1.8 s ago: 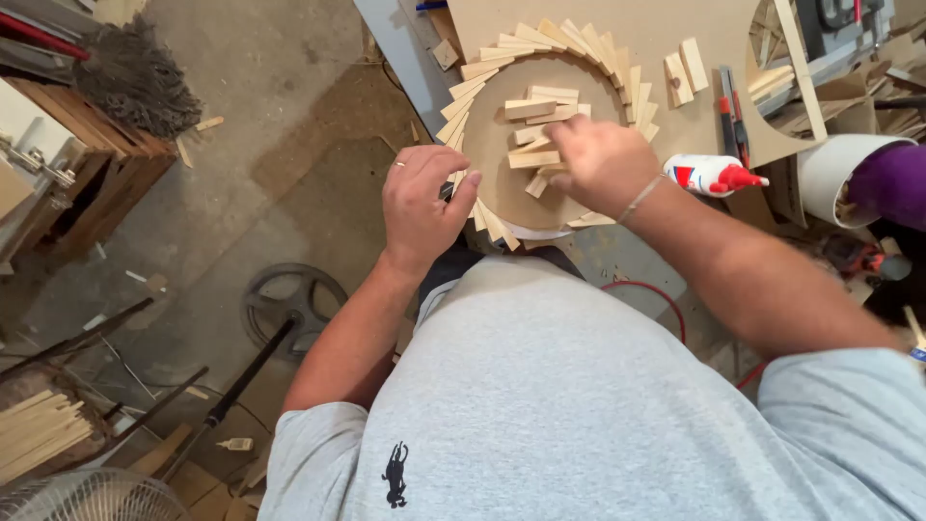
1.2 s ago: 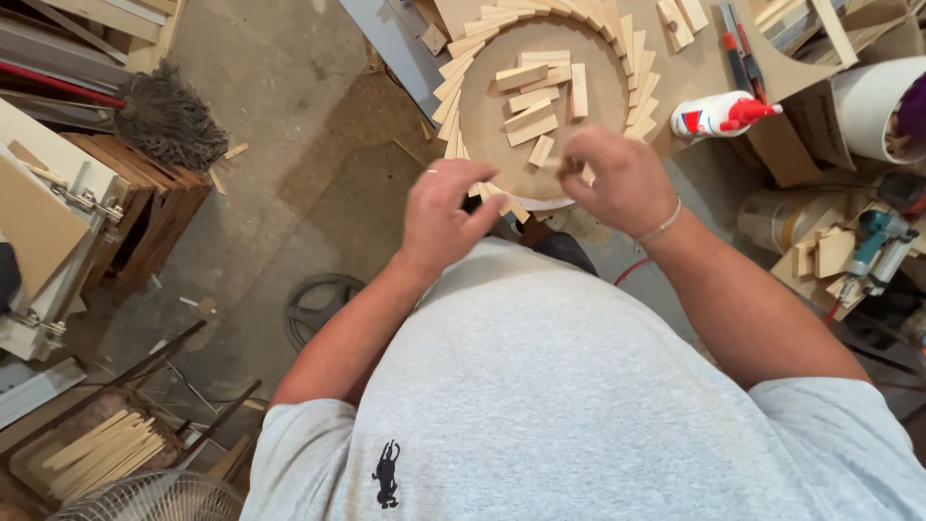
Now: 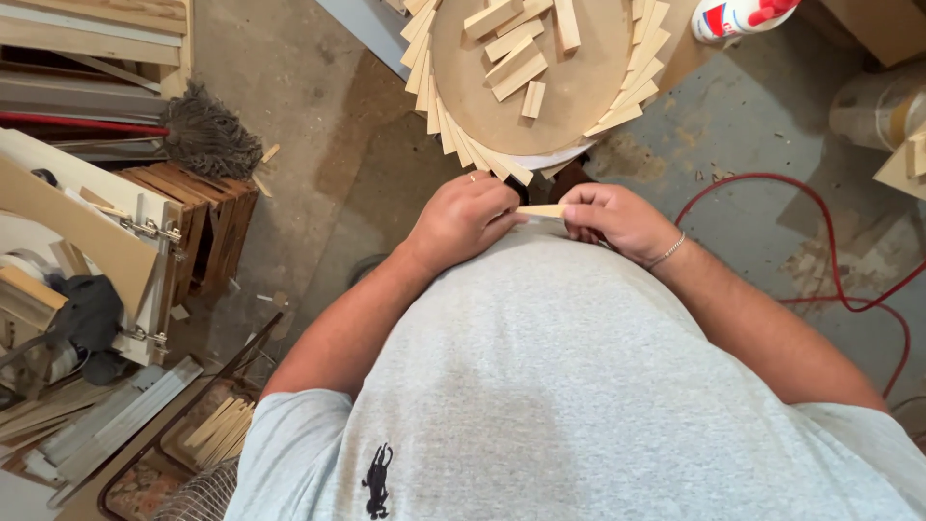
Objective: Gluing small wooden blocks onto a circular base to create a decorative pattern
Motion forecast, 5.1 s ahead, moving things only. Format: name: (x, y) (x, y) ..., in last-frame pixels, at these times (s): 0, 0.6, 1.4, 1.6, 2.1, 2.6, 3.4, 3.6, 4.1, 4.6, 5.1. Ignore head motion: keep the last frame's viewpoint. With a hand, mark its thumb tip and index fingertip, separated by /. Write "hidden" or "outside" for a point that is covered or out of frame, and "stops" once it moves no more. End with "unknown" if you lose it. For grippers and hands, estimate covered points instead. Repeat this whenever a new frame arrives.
tapered wooden wedge: (541, 211) (540, 210) (456, 140) (447, 146) stops
red and black utility knife: hidden hidden hidden hidden (652, 166) (569, 166) (568, 165) (566, 165) (564, 166) (565, 165) (596, 159)
left hand: (526, 214)/(513, 209) (518, 211)/(510, 214) (436, 161)/(428, 157) (427, 164)/(418, 161) stops

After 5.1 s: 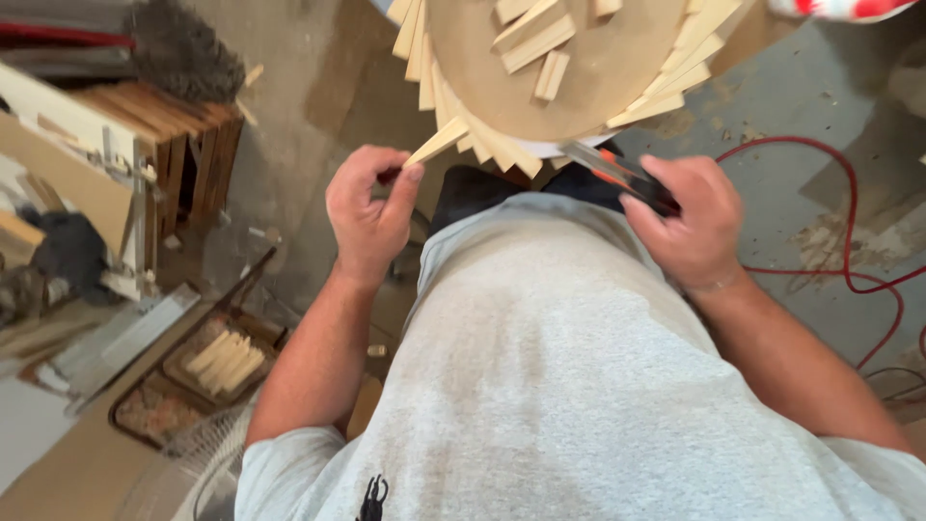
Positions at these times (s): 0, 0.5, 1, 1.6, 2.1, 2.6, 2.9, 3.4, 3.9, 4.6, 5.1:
tapered wooden wedge: (438, 140) (435, 127) (460, 111) (452, 95) (450, 99) (450, 102) (473, 102) (489, 115) (568, 186) (562, 181) (549, 157)
red and black utility knife: (619, 174) outside outside outside outside outside outside outside hidden hidden hidden
left hand: (417, 162)/(407, 160) (410, 151)/(404, 153) (433, 136)/(427, 141) (426, 122)/(419, 124) (429, 123)/(417, 122) (424, 131)/(419, 133) (444, 128)/(440, 130) (452, 135)/(454, 139) (535, 186)/(536, 184) (507, 192)/(497, 176) (502, 160)/(503, 145)
right hand: (626, 192)/(644, 156) outside outside outside unknown

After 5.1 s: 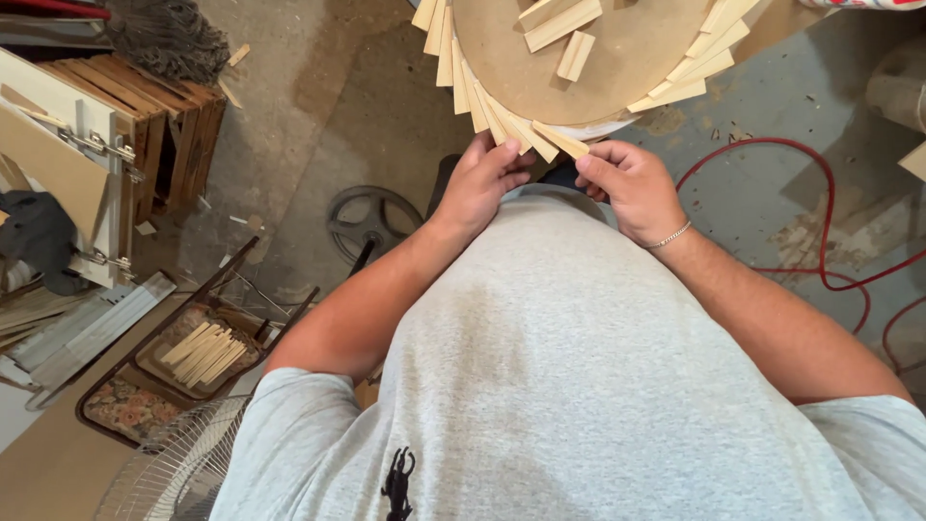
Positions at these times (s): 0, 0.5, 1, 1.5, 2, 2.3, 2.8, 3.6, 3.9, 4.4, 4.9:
left hand: (514, 141)/(513, 127) (548, 131)/(531, 128) (547, 129)/(530, 126) (547, 132)/(528, 125) (544, 125)/(528, 121) (542, 122)/(527, 122) (542, 121)/(529, 123) (543, 125)/(529, 123) (543, 124)/(529, 123) (544, 124)/(530, 120) (486, 111)/(517, 100)
right hand: (580, 158)/(580, 158) (575, 158)/(577, 159) (566, 157)/(569, 159) (565, 152)/(566, 156) (566, 150)/(562, 152) (563, 151)/(560, 151) (562, 152)/(561, 153) (562, 147)/(573, 164) (563, 147)/(575, 164) (565, 149)/(579, 166) (615, 140)/(625, 131)

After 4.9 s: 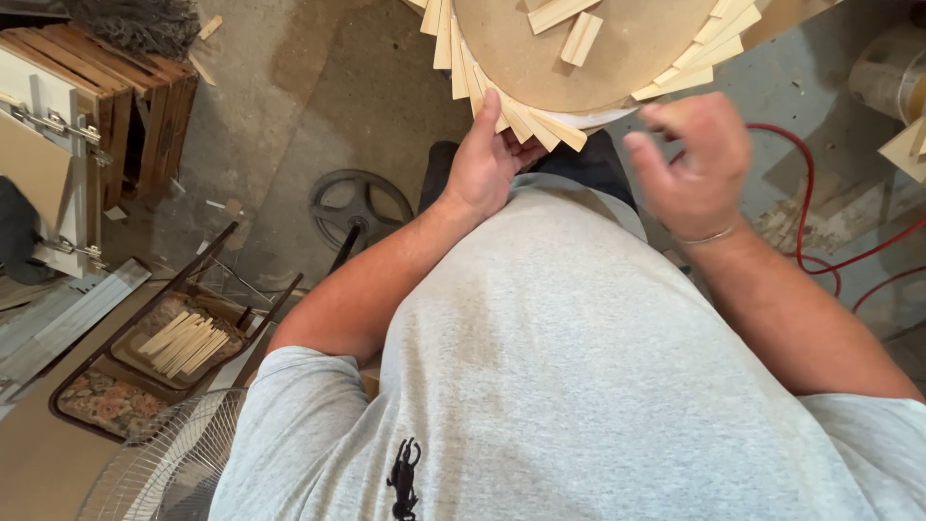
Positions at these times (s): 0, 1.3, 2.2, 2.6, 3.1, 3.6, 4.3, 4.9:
tapered wooden wedge: (561, 12) (561, 12) (561, 12) (561, 12) (561, 12) (561, 12) (556, 11) (571, 153)
short wooden block: (582, 39) (582, 39) (582, 39) (578, 34) (617, 47) stops
left hand: (493, 97)/(524, 86) (555, 117)/(536, 110) (518, 112)/(518, 97) (520, 103)/(520, 90) (527, 107)/(521, 98) (528, 109)/(517, 99) (460, 104)/(483, 102) (581, 156)/(590, 131)
right hand: (632, 131)/(642, 121) (570, 133)/(578, 135) (587, 53)/(601, 35) (566, 49)/(584, 42) (554, 154)/(553, 153) (552, 156)/(548, 151) (596, 24)/(584, 3) (596, 143)/(595, 137)

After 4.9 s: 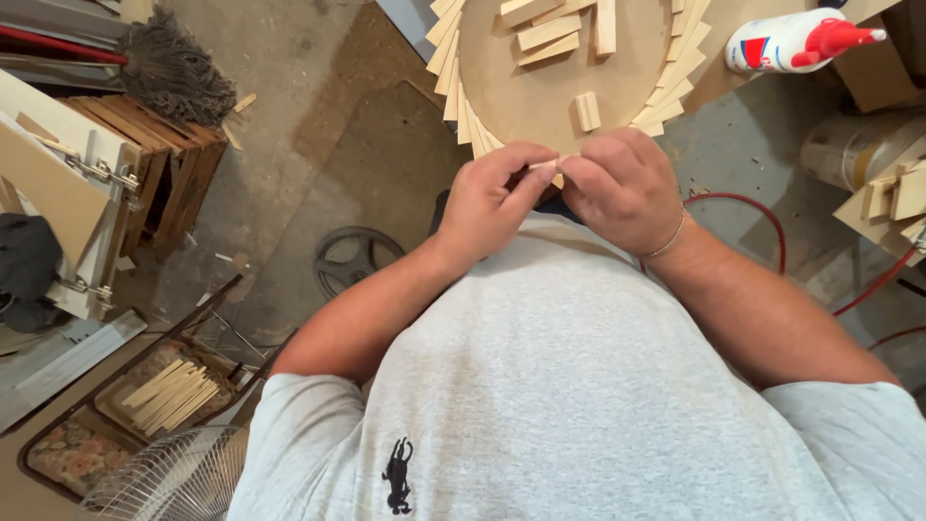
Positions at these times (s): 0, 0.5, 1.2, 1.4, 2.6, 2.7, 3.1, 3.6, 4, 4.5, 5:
tapered wooden wedge: (547, 168) (584, 175) (584, 153) (567, 160) (586, 180) (590, 189) (583, 189) (582, 149) (573, 152) (564, 156) (567, 158)
left hand: (555, 171)/(561, 152) (577, 179)/(584, 165) (545, 167)/(549, 146) (528, 190)/(529, 148) (552, 241)/(554, 225) (561, 248)/(563, 232) (567, 233)/(562, 216) (518, 180)/(513, 175) (532, 151)/(534, 157) (554, 161)/(538, 148) (559, 154)/(539, 145)
right hand: (567, 164)/(565, 158) (602, 193)/(600, 169) (602, 177)/(607, 160) (582, 180)/(590, 144) (613, 185)/(607, 184) (615, 196)/(616, 201) (608, 207)/(614, 212) (601, 168)/(597, 173) (589, 167)/(586, 173) (582, 167)/(581, 172) (581, 168)/(580, 172)

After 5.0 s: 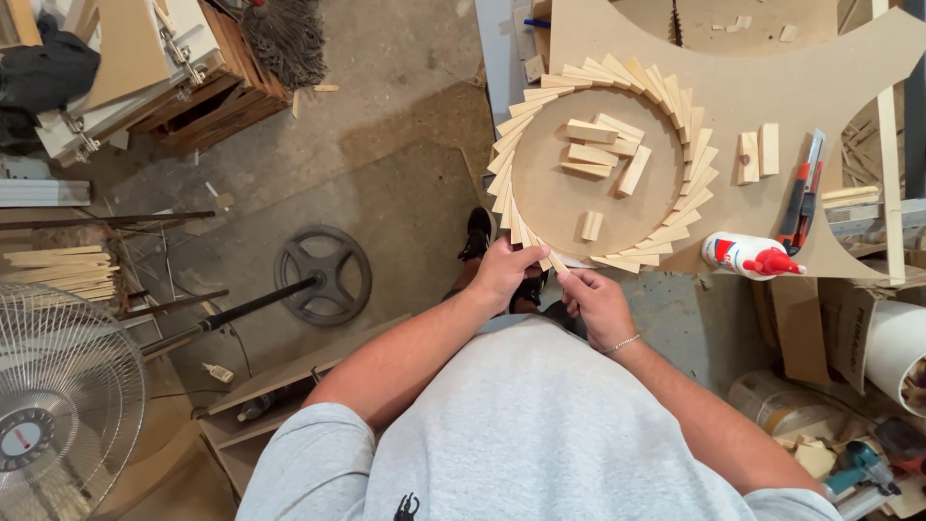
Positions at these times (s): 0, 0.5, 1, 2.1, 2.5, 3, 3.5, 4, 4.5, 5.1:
tapered wooden wedge: (556, 262) (565, 275) (558, 285) (557, 268) stops
left hand: (554, 248)/(541, 237) (554, 301)/(547, 246) (554, 266)/(564, 269) (557, 254)/(540, 247) (557, 253)/(541, 246) (552, 253)/(538, 245) (553, 253)/(538, 244) (553, 252)/(538, 243) (550, 250)/(539, 244) (536, 231)/(535, 238)
right hand: (563, 273)/(560, 277) (588, 281)/(570, 300) (565, 303)/(557, 300) (561, 280)/(561, 289) (561, 279)/(560, 289) (561, 277)/(560, 288) (561, 277)/(560, 287) (560, 277)/(561, 288) (564, 275)/(564, 291) (570, 275)/(566, 296)

